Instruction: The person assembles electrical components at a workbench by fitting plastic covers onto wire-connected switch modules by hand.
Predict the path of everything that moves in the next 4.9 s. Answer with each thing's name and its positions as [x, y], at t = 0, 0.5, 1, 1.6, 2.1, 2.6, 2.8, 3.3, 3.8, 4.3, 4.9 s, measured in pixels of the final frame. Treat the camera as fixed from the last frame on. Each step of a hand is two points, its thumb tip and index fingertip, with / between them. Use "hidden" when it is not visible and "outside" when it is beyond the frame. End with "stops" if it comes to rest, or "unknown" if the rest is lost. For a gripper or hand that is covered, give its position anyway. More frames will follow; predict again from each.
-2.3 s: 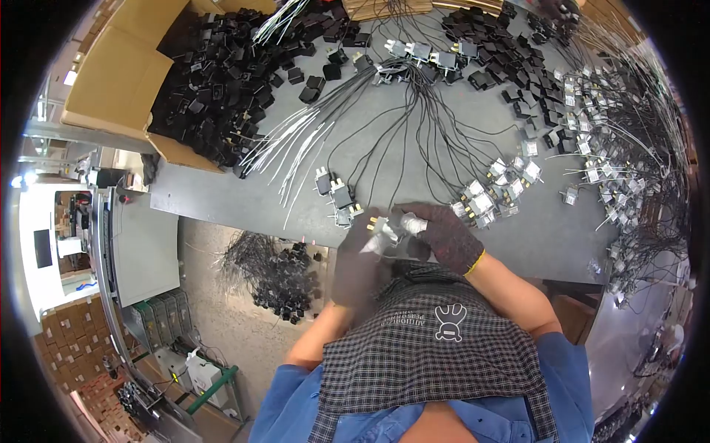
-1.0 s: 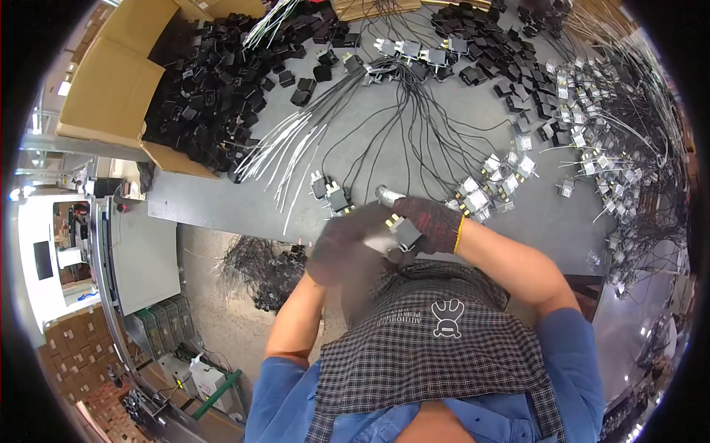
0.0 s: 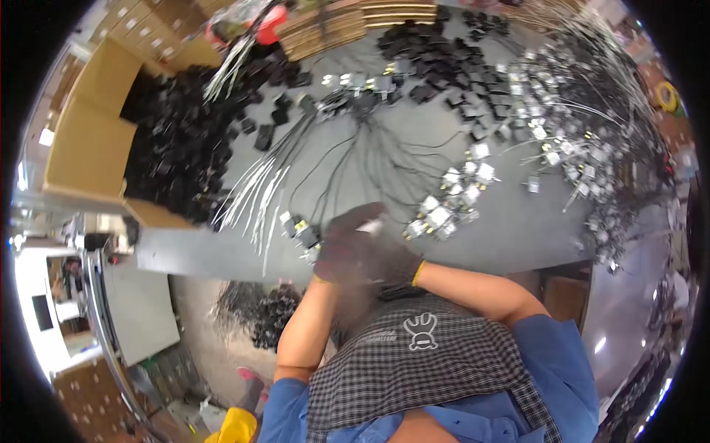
silver switch module with black wire: [415, 229] [415, 229] [415, 229] [415, 229] [381, 244] [340, 247] [338, 253] [336, 251] [337, 254] stops
black plastic cover: hidden hidden hidden hidden [407, 238] [407, 240] [404, 245] [358, 244] [358, 241] [359, 246] [359, 252]
left hand: [370, 232]/[371, 203] [338, 221]/[334, 201] [331, 215]/[329, 188] [409, 249]/[386, 225] [378, 245]/[365, 237] [324, 231]/[319, 216] [327, 232]/[328, 218] [337, 255]/[333, 235] [341, 265]/[331, 241] [335, 266]/[333, 245] [342, 272]/[336, 249]
right hand: [353, 265]/[354, 250] [399, 239]/[392, 214] [486, 132]/[488, 123] [466, 197]/[468, 175] [412, 250]/[409, 230] [411, 252]/[406, 230] [408, 256]/[404, 232] [360, 241]/[353, 238] [358, 234]/[351, 239] [358, 239]/[353, 239] [356, 243]/[353, 247]

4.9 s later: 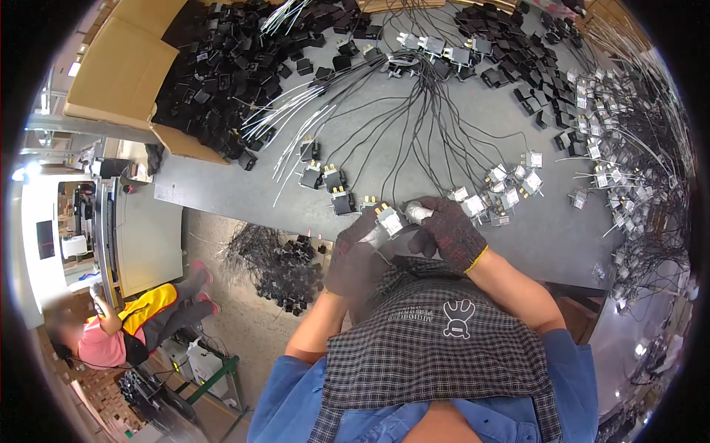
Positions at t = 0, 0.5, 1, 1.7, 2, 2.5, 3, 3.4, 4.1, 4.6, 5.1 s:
silver switch module with black wire: [389, 220] [413, 221] [390, 207] [381, 207] stops
black plastic cover: [405, 221] [418, 225] [392, 214] [379, 215] stops
silver switch module with black wire: [474, 206] [474, 206] [474, 206] [474, 206] [474, 206] [459, 216] [408, 221] [416, 234] [404, 232] [416, 236] [413, 228]
black plastic cover: hidden hidden hidden hidden [547, 134] [496, 220] [478, 217] [443, 223] [425, 225] [428, 228] [418, 234]
left hand: [386, 238]/[384, 213] [408, 231]/[409, 213] [373, 221]/[380, 198] [446, 233]/[442, 197] [470, 234]/[456, 186] [449, 237]/[448, 204] [396, 214]/[384, 195] [408, 224]/[404, 202] [400, 217]/[398, 202] [404, 233]/[409, 206] [411, 242]/[406, 210]
right hand: [411, 211]/[403, 214] [401, 181]/[381, 198] [393, 180]/[375, 194] [546, 124]/[550, 119] [540, 137]/[551, 130] [488, 226]/[484, 201] [460, 230]/[464, 200] [441, 228]/[436, 205] [435, 232]/[426, 208] [433, 230]/[422, 212] [421, 226]/[413, 215]

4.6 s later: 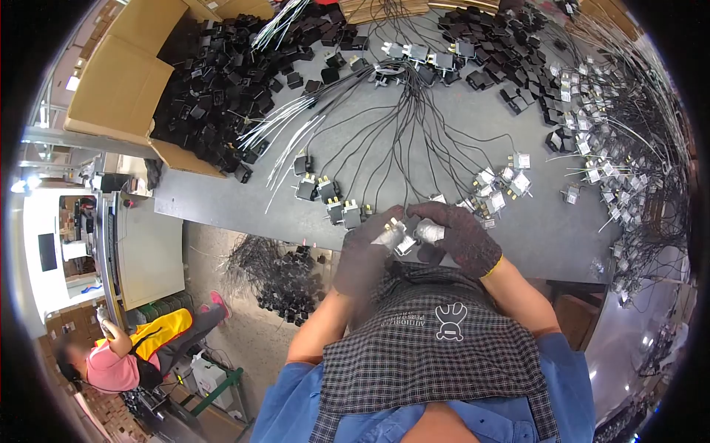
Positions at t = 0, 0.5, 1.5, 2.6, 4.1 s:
silver switch module with black wire: [402, 238] [398, 230] [365, 213] stops
black plastic cover: [413, 229] [404, 236] [365, 221] stops
silver switch module with black wire: hidden hidden [443, 232] [443, 233] [394, 250]
black plastic cover: hidden hidden hidden [553, 122] [417, 240]
left hand: [394, 237]/[398, 210] [400, 245]/[395, 214] [316, 211]/[313, 191] [454, 251]/[439, 217] [390, 229]/[398, 218]
right hand: [421, 232]/[410, 216] [409, 229]/[402, 219] [530, 112]/[526, 99] [561, 117]/[547, 109] [427, 234]/[414, 220]

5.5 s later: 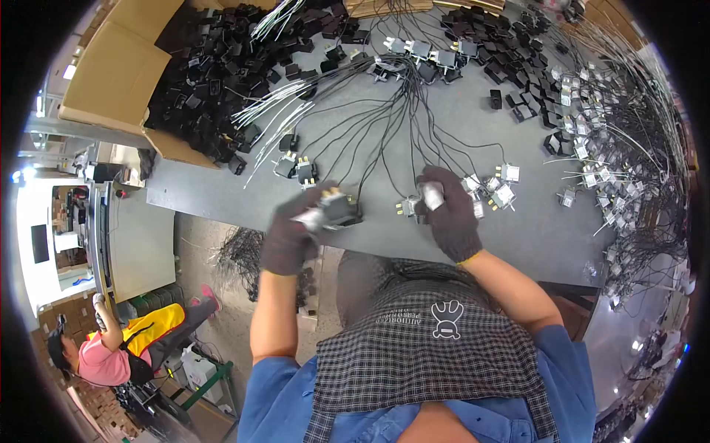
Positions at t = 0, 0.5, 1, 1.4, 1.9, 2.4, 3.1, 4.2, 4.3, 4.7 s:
silver switch module with black wire: [335, 204] [353, 210] [353, 210] [353, 210] hidden hidden hidden hidden hidden hidden
black plastic cover: [339, 208] [353, 218] [353, 218] [353, 218] hidden hidden hidden hidden hidden hidden
silver switch module with black wire: [412, 206] [407, 208] [365, 209] [361, 214] [354, 207] [383, 213] [380, 214] [351, 206] stops
black plastic cover: [496, 99] [496, 99] [496, 99] [495, 99] [498, 148] [400, 213] [387, 216] [351, 213] stops
left hand: [326, 216]/[336, 190] [389, 233]/[386, 211] [375, 207]/[380, 201] [377, 219]/[381, 212] [361, 205]/[359, 190] [387, 215]/[384, 195] [376, 233]/[371, 200] [310, 202]/[300, 174] [351, 221]/[341, 190] [432, 239]/[426, 206]
right hand: [423, 191]/[417, 183] [419, 219]/[420, 192] [513, 117]/[514, 104] [488, 100]/[498, 99] [502, 158]/[497, 132] [405, 214]/[397, 198] [392, 212]/[384, 212] [518, 112]/[523, 99] [523, 102]/[528, 90] [520, 99]/[528, 87]

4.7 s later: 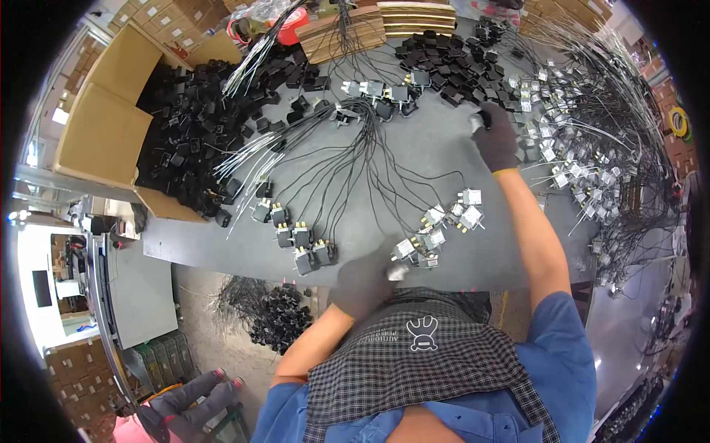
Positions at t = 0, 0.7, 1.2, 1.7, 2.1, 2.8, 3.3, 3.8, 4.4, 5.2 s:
silver switch module with black wire: [404, 249] [340, 252] [351, 262] [359, 264] [362, 266] [356, 265] [365, 260] [327, 253] stops
black plastic cover: [484, 119] [432, 205] [382, 247] [372, 251] [374, 258] [364, 269] [371, 266] [329, 258] stops
silver switch module with black wire: hidden hidden hidden hidden hidden hidden hidden [427, 262] [427, 262] [406, 273]
black plastic cover: hidden hidden hidden hidden hidden hidden hidden hidden [512, 170] [460, 222]
left hand: [402, 270]/[393, 239] [338, 252]/[338, 239] [346, 266]/[345, 244] [354, 272]/[351, 246] [356, 274]/[360, 248] [355, 285]/[341, 254] [360, 275]/[360, 244] [277, 237]/[267, 218] [417, 277]/[410, 244] [417, 275]/[406, 249]
right hand: [474, 119]/[481, 106] [450, 209]/[430, 202] [394, 240]/[376, 239] [376, 236]/[365, 255] [362, 242]/[364, 267] [349, 264]/[348, 266] [342, 235]/[330, 251] [488, 129]/[495, 116] [519, 171]/[512, 164] [460, 236]/[456, 216]

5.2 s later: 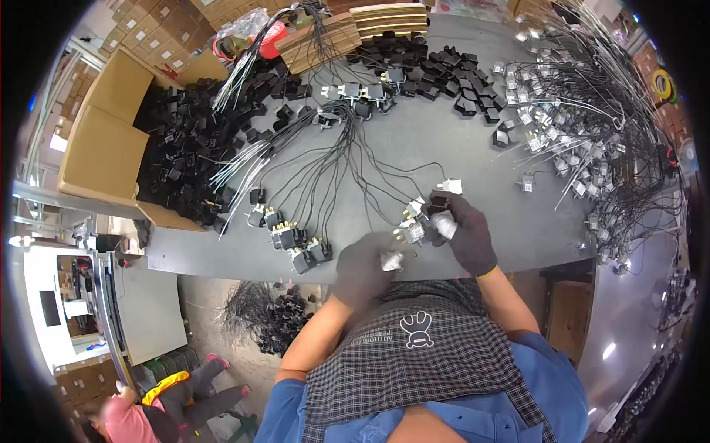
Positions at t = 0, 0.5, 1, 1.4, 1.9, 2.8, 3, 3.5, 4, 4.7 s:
silver switch module with black wire: [393, 260] [366, 276] [356, 279] [355, 274] [347, 275] [356, 271] [371, 267] [364, 270] [319, 245] hidden
black plastic cover: [438, 204] [385, 250] [373, 258] [374, 253] [381, 255] [365, 274] [378, 271] [369, 275] [321, 250] hidden
left hand: [404, 261]/[390, 236] [363, 249]/[360, 224] [352, 283]/[353, 260] [360, 277]/[362, 251] [345, 264]/[356, 242] [354, 287]/[347, 260] [365, 289]/[360, 262] [359, 285]/[366, 255] [275, 248]/[260, 232] [324, 237]/[322, 219]
right hand: [439, 217]/[433, 198] [389, 251]/[382, 251] [375, 252]/[370, 260] [376, 246]/[374, 257] [388, 247]/[379, 252] [359, 270]/[361, 273] [349, 239]/[341, 256] [341, 238]/[327, 256] [494, 181]/[492, 166] [490, 148]/[496, 136]

